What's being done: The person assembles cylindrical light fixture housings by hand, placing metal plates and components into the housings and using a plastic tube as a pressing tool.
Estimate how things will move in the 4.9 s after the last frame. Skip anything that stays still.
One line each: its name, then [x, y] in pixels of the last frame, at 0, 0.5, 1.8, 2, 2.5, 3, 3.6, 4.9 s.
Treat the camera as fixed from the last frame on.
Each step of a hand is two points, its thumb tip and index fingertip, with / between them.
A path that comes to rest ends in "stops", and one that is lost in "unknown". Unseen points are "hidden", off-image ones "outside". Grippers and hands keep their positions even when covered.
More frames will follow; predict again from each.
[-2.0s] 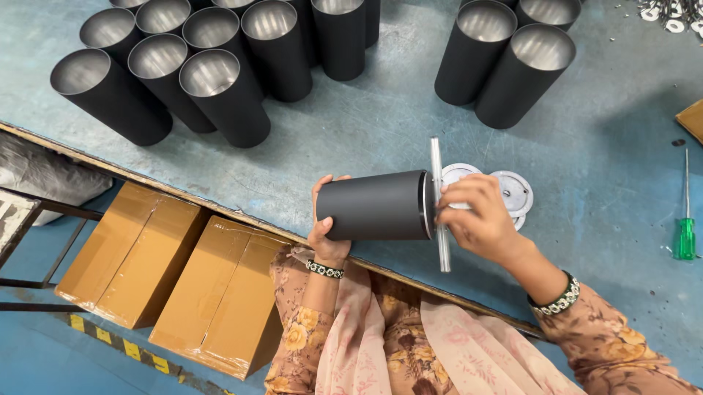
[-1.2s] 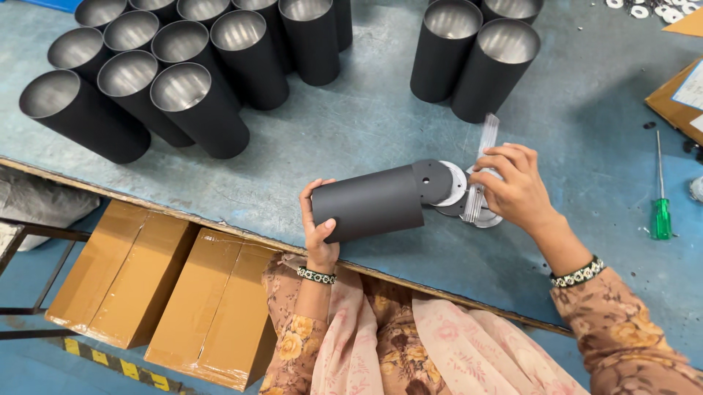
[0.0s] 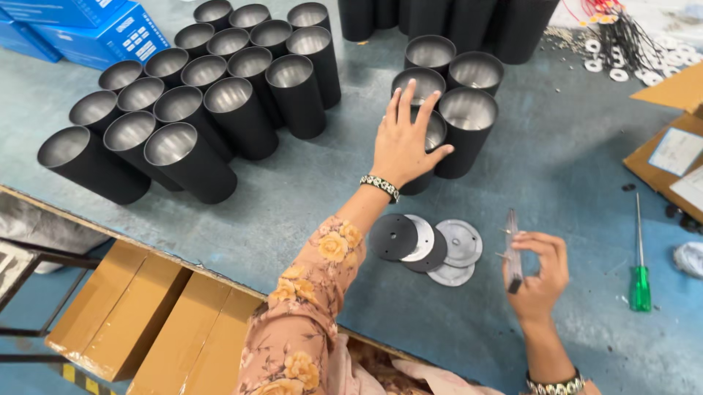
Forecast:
clear plastic tube tool with pins: [513, 252] [503, 248] [532, 239] [482, 245] [388, 254] [389, 227] [355, 265] [411, 258]
black cylindrical housing: [297, 95] [294, 88] [280, 240] [272, 250] [318, 257] [314, 264] [307, 263] [316, 269]
left hand: [450, 148]/[438, 90] [316, 113]/[294, 72] [315, 241]/[298, 190] [264, 246]/[236, 204] [270, 267]/[281, 222] [264, 270]/[279, 226] [259, 267]/[274, 224] [284, 272]/[281, 229]
right hand: [509, 254]/[518, 243] [502, 251]/[509, 240] [540, 236]/[558, 227] [481, 243]/[480, 235] [387, 248]/[384, 228] [385, 242]/[388, 220] [356, 267]/[354, 252] [407, 235]/[399, 245]

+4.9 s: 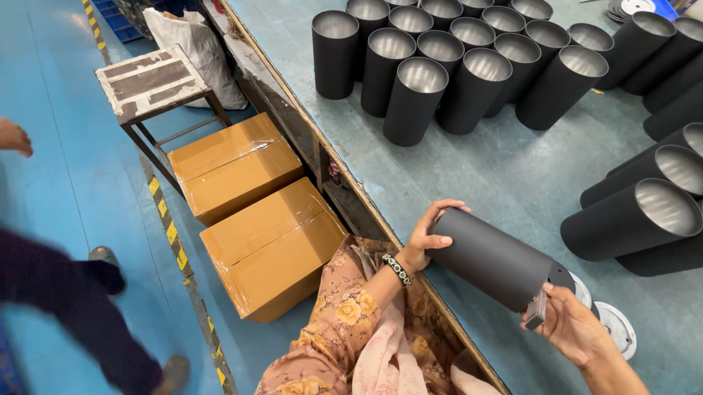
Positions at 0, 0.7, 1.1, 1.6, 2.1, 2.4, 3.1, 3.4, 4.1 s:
clear plastic tube tool with pins: [537, 308] [543, 303] [539, 300] [539, 309] [545, 298] [579, 238] [552, 289] [567, 289] [569, 271]
black cylindrical housing: [492, 259] [499, 261] [495, 264] [504, 263] [513, 265] [505, 252] [497, 262] [505, 273] [498, 262]
left hand: [448, 241]/[460, 203] [466, 259]/[468, 217] [469, 267]/[471, 223] [480, 271]/[479, 225] [480, 270]/[481, 224] [461, 243]/[465, 208] [442, 237]/[459, 207] [457, 248]/[467, 218] [449, 239]/[461, 207]
right hand: [549, 286]/[530, 289] [548, 273]/[527, 281] [539, 278]/[528, 285] [535, 276]/[521, 280] [549, 270]/[533, 263] [576, 258]/[576, 240] [572, 289]/[572, 271] [552, 265]/[560, 254] [566, 271]/[573, 259]

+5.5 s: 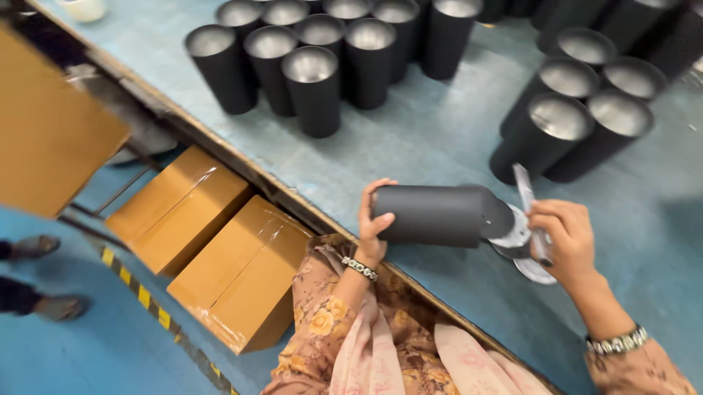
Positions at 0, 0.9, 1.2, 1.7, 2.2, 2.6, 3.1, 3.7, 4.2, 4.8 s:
clear plastic tube tool with pins: [533, 215] [596, 242] [602, 243] [601, 237] [581, 236] [603, 222] [587, 233] [497, 245] [488, 244] [504, 222]
black cylindrical housing: [428, 215] [427, 160] [451, 142] [478, 105] [473, 110] stops
black cylindrical housing: [314, 90] [314, 90] [314, 90] [314, 90] [314, 90] [313, 88] [405, 169] [426, 218] [422, 218] [420, 218]
left hand: [391, 218]/[386, 181] [433, 169]/[429, 122] [464, 145]/[470, 99] [510, 86]/[498, 41] [343, 57]/[296, 16] [340, 87]/[317, 41] [386, 168]/[371, 125] [389, 211]/[395, 177] [384, 212]/[391, 178] [382, 212]/[389, 179]
right hand: [532, 229]/[532, 223] [590, 245]/[609, 245] [594, 243]/[616, 243] [593, 237]/[613, 235] [574, 239]/[590, 235] [585, 230]/[613, 231] [598, 233]/[601, 222] [505, 231]/[497, 221] [497, 234]/[490, 221] [502, 230]/[509, 211]

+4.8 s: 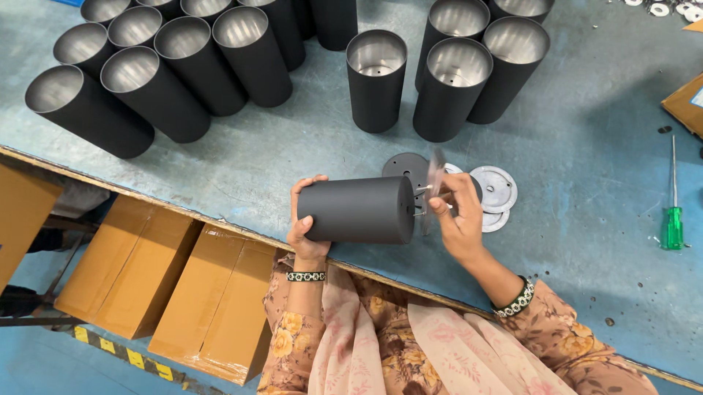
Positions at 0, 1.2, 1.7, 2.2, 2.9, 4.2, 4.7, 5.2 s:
clear plastic tube tool with pins: [432, 192] [382, 206] [395, 215] [388, 225] [397, 226] [423, 204] [426, 213] [401, 275]
black cylindrical housing: [355, 210] [343, 218] [345, 234] [351, 240] [334, 240] [380, 261] [377, 262] [362, 254]
black round metal plate: [406, 208] hidden hidden hidden hidden hidden hidden [410, 245]
left hand: [309, 219]/[310, 181] [294, 219]/[306, 181] [294, 243]/[301, 200] [298, 250]/[308, 208] [288, 254]/[288, 217] [376, 305]/[348, 266] [361, 300]/[329, 252] [314, 243]/[332, 221]
right hand: [431, 201]/[435, 179] [386, 227]/[383, 197] [397, 236]/[402, 201] [393, 256]/[393, 221] [411, 236]/[397, 224] [425, 215]/[407, 205] [432, 210]/[417, 221] [412, 271]/[396, 251]

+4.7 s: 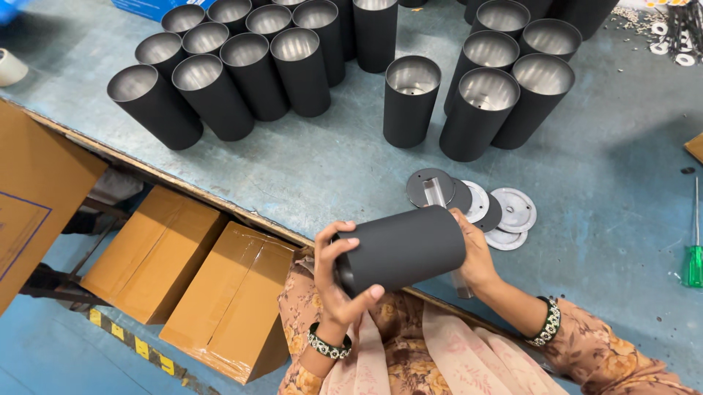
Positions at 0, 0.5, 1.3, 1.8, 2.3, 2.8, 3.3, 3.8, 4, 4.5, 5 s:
clear plastic tube tool with pins: [445, 219] [418, 268] [442, 225] [455, 222] [491, 198] [515, 211] [535, 204] [549, 197] [546, 196] [517, 194] [491, 198]
black cylindrical housing: [399, 250] [382, 251] [385, 236] [387, 232] [384, 222] [374, 212] [405, 133] [426, 81] [430, 71] [419, 57] [419, 57]
black round metal plate: hidden [428, 248] [435, 232] [439, 221] [468, 228] stops
left hand: [380, 287]/[355, 240] [337, 238]/[355, 221] [347, 257]/[330, 216] [340, 238]/[339, 208] [357, 230]/[337, 200] [359, 218]/[337, 187] [427, 118]/[421, 55] [447, 65]/[441, 27] [451, 54]/[448, 15] outside outside
right hand: [450, 217]/[435, 227] [429, 266]/[416, 245] [446, 243]/[435, 213] [460, 228]/[453, 228] [496, 208]/[482, 204] [530, 210]/[528, 196] [537, 208]/[548, 190] [541, 204]/[557, 187] [541, 203]/[557, 187] [517, 205]/[525, 186] [499, 213]/[503, 194]

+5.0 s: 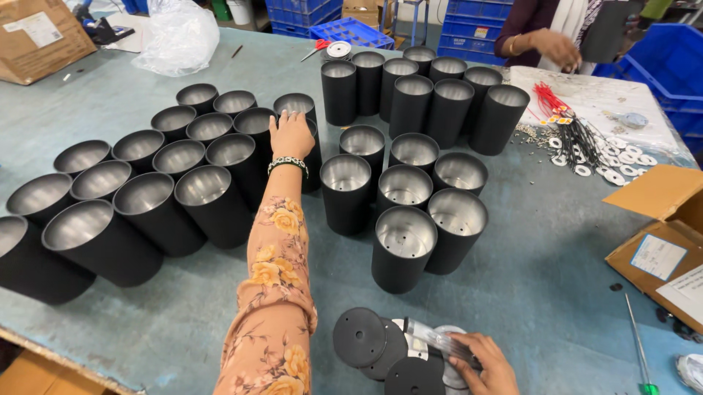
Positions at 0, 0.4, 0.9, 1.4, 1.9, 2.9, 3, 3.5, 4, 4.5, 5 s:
clear plastic tube tool with pins: [442, 341] [440, 348] [439, 338] [442, 336] [444, 345] [457, 335] [465, 334] [384, 377] outside [387, 387] outside
black cylindrical housing: [302, 156] [305, 163] [301, 182] [234, 327] [246, 344] [274, 373] [296, 371] [320, 385] [324, 394] stops
black cylindrical housing: [298, 118] [316, 129] [308, 143] [268, 275] [259, 296] stops
left hand: [302, 127]/[299, 107] [306, 122]/[306, 127] [296, 144]/[298, 148] [235, 273]/[241, 277] [269, 318]/[219, 249] outside/[227, 343] outside/[259, 337] outside/[281, 343] outside/[282, 347] outside/[286, 348] outside/[284, 349]
right hand: [452, 361]/[454, 337] [447, 363]/[450, 339] [452, 360]/[453, 338] [453, 357]/[455, 333] [454, 367]/[454, 341] [461, 361]/[468, 337] [464, 366]/[467, 340] outside/[388, 378] outside/[393, 385] outside/[393, 385] outside/[389, 384]

